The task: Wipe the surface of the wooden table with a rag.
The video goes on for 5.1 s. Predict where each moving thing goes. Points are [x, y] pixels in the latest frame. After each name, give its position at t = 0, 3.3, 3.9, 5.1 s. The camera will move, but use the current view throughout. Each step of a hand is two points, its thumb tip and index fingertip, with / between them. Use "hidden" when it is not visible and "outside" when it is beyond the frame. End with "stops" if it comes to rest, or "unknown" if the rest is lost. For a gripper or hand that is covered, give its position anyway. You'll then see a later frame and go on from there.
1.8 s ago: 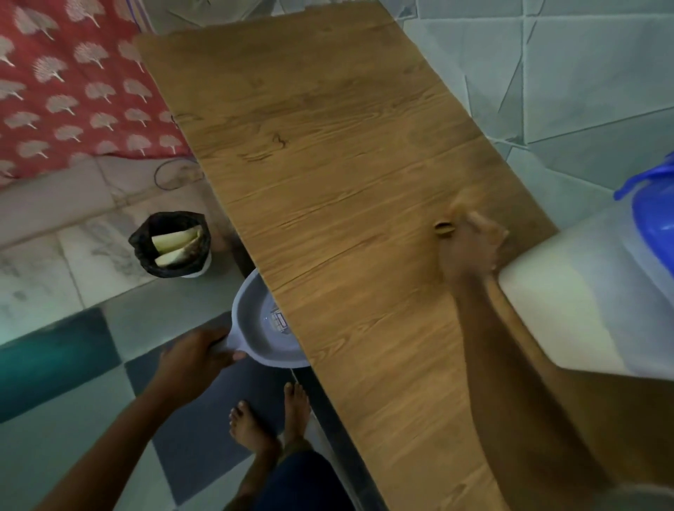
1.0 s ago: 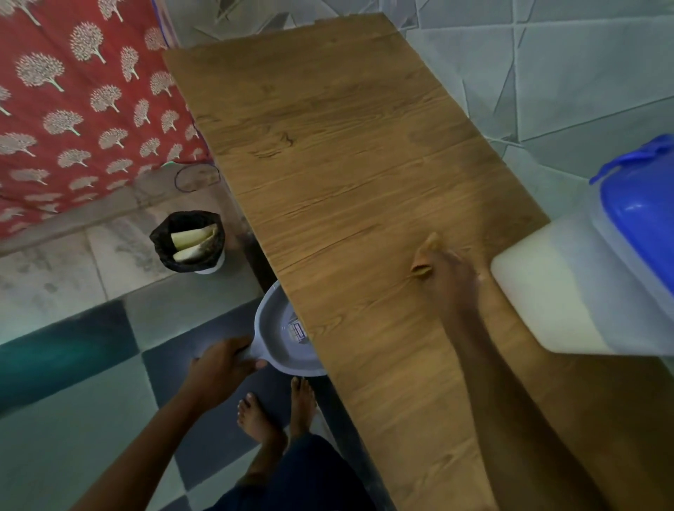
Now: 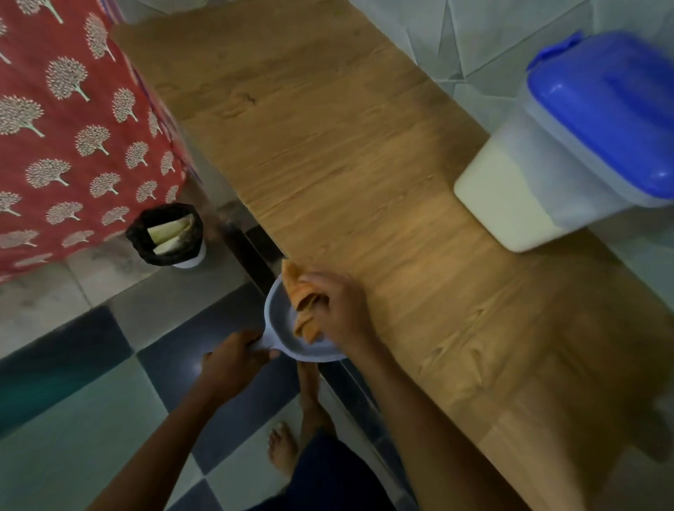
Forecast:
orange rag: [302, 301] [457, 427] [559, 456] [373, 472]
light blue plastic dustpan: [289, 325] [396, 450] [426, 496] [320, 483]
left hand: [277, 349]/[270, 350] [368, 503]/outside outside outside
right hand: [306, 295]/[298, 276] [468, 440]/[451, 417] [541, 480]/[535, 446] [384, 464]/[379, 446]

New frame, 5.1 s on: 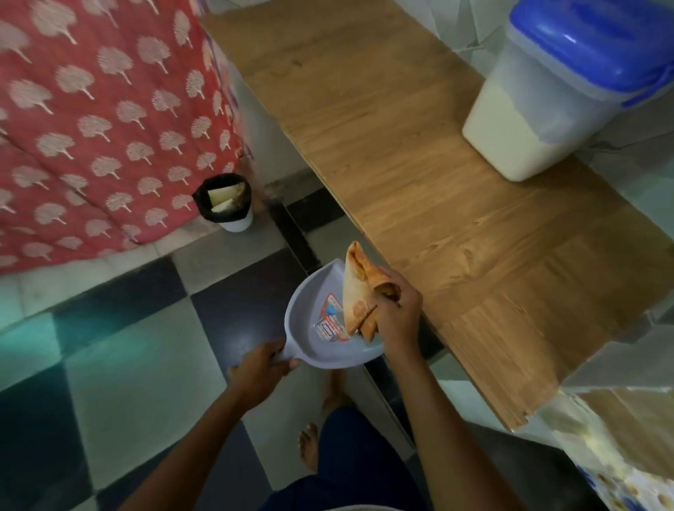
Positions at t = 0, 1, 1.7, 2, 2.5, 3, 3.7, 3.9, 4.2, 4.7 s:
orange rag: [364, 292] [230, 119] [219, 141] [234, 163] [228, 159] [230, 172] [224, 171] [214, 160] [191, 122] [170, 39]
light blue plastic dustpan: [326, 318] [188, 139] [187, 149] [200, 163] [205, 172] [215, 183] [211, 180] [220, 165] stops
left hand: [299, 361]/[288, 368] [177, 176]/[176, 183] [181, 169]/[183, 171] [197, 180]/[198, 179] [191, 190]/[194, 193] [197, 205]/[202, 205] [199, 199]/[195, 200] [190, 176]/[189, 175] [168, 117]/[172, 118] [157, 14]/[164, 32]
right hand: [374, 289]/[370, 270] [234, 115]/[231, 103] [222, 138]/[218, 134] [236, 156]/[235, 155] [232, 156]/[228, 149] [232, 171]/[228, 164] [228, 171]/[222, 161] [218, 159]/[213, 149] [195, 121]/[194, 111] [173, 43]/[173, 30]

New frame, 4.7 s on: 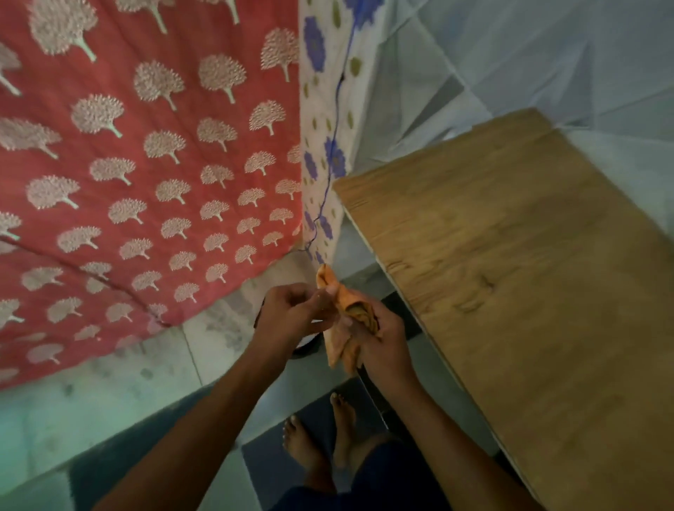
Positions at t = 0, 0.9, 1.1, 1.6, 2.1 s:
orange rag: [345, 319] [576, 269] [590, 269] [582, 256] [513, 247]
left hand: [333, 286]/[335, 303] [560, 240]/[566, 243] [591, 235]/[601, 245] [591, 228]/[573, 208] [495, 225]/[503, 226]
right hand: [345, 314]/[345, 291] [625, 261]/[590, 250] [608, 264]/[590, 245] [638, 269]/[602, 260] [527, 271]/[540, 268]

